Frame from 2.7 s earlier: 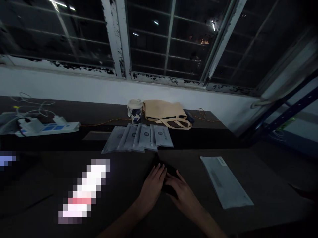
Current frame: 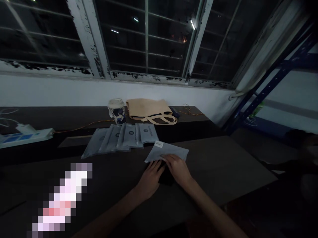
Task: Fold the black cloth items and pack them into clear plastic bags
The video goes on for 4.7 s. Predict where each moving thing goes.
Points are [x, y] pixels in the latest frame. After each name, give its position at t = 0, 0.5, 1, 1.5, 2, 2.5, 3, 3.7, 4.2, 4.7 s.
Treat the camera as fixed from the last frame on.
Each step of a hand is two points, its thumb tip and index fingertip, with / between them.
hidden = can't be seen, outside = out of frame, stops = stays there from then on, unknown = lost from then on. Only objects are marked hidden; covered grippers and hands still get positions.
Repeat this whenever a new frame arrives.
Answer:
frosted plastic bag with white label: [167, 155] [173, 152] [176, 155] [173, 161] [175, 177] [170, 178] [168, 176] stops
left hand: [154, 179]/[166, 166] [171, 168]/[175, 158] [182, 166]/[183, 162] [161, 179]/[166, 176] [155, 161]/[156, 164] [150, 156]/[149, 159] [155, 163]/[152, 169] [158, 198]/[155, 208] [168, 166]/[167, 155] [165, 165]/[162, 155]
right hand: [166, 160]/[161, 157] [176, 157]/[171, 152] [177, 160]/[170, 154] [167, 177]/[173, 163] [163, 168]/[166, 171] [153, 156]/[152, 157] [153, 152]/[153, 155] [156, 148]/[155, 148] [170, 162]/[168, 154] [170, 163]/[168, 155]

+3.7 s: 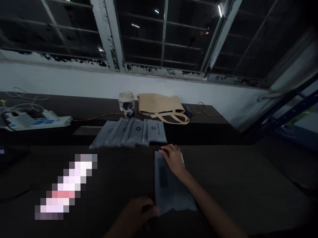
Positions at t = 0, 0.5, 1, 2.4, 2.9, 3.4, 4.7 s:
frosted plastic bag with white label: [172, 181] [173, 181] [173, 182] [169, 132] stops
frosted plastic bag with Rockbros logo: [103, 134] [103, 134] [103, 134] [103, 134] [103, 134] hidden [162, 177]
left hand: [157, 207]/[153, 217] [173, 171]/[173, 158] [169, 169]/[167, 158] unknown
right hand: [162, 149]/[160, 148] [175, 167]/[174, 157] [175, 168]/[174, 158] [168, 144]/[171, 136] [170, 148]/[181, 140] [172, 149]/[183, 142] [162, 209]/[159, 217]

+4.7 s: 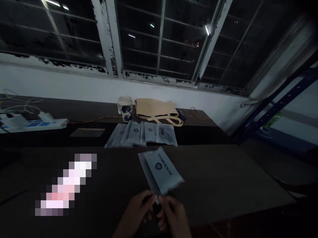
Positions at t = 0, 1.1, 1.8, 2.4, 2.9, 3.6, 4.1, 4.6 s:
frosted plastic bag with Rockbros logo: [160, 172] [159, 170] [159, 170] [160, 170] [157, 181] [152, 180] [149, 173] [149, 172]
left hand: [157, 196]/[156, 204] [156, 197]/[158, 200] [156, 196]/[157, 201] [158, 197]/[156, 210] [138, 165]/[136, 174] [134, 167]/[133, 167] [133, 158]/[133, 158] [137, 163]/[139, 165]

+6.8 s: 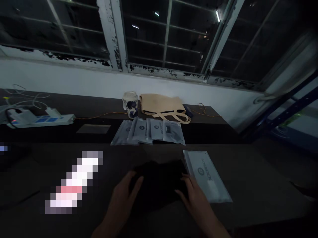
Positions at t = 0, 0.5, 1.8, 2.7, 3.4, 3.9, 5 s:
black cloth: [158, 184] [161, 176] [156, 189] [160, 187] [158, 188] [150, 191] [146, 194]
left hand: [142, 176]/[141, 174] [132, 168]/[133, 162] [121, 193]/[123, 189] [155, 165]/[150, 150] [148, 202]/[154, 178] [112, 188]/[111, 182] [105, 214]/[109, 187]
right hand: [180, 189]/[180, 180] [193, 168]/[193, 157] [201, 209]/[198, 202] [169, 160]/[173, 148] [172, 201]/[168, 178] [136, 166]/[130, 154] [121, 160]/[125, 149]

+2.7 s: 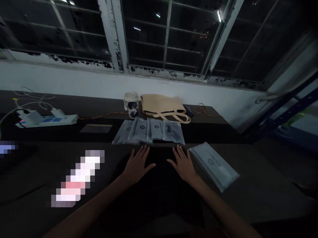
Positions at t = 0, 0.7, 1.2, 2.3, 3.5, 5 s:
black cloth: [159, 185] [157, 185] [150, 189] [145, 192] [148, 170] [152, 166]
left hand: [155, 163]/[150, 149] [147, 199]/[153, 176] [113, 185]/[112, 179] [106, 209]/[109, 184] [122, 155]/[121, 156] [117, 159]/[113, 162]
right hand: [168, 159]/[173, 148] [170, 199]/[167, 176] [136, 164]/[130, 153] [122, 158]/[125, 148] [181, 152]/[181, 152] [183, 152]/[186, 151]

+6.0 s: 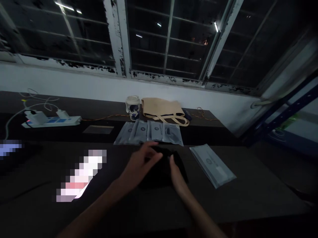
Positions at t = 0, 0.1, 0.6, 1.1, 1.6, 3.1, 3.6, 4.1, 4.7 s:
frosted plastic bag with Rockbros logo: [212, 165] [212, 165] [212, 165] [212, 165] [212, 165] [212, 165] [212, 165] [209, 164] [165, 164]
black cloth: [160, 169] [162, 169] [162, 169] [164, 170] [151, 168] [163, 150] [156, 170] [156, 169] [164, 188]
left hand: [157, 154]/[156, 146] [167, 162]/[168, 159] [156, 176]/[163, 168] [157, 178]/[163, 170] [146, 163]/[151, 161] [149, 165]/[149, 153] [147, 174]/[159, 164] [146, 176]/[159, 164] [157, 188]/[168, 177]
right hand: [170, 157]/[163, 155] [178, 155]/[169, 157] [174, 167]/[177, 172] [183, 177]/[187, 183] [156, 177]/[157, 165] [175, 162]/[168, 156] [169, 184]/[162, 175] [205, 168]/[200, 165] [168, 178]/[162, 177]

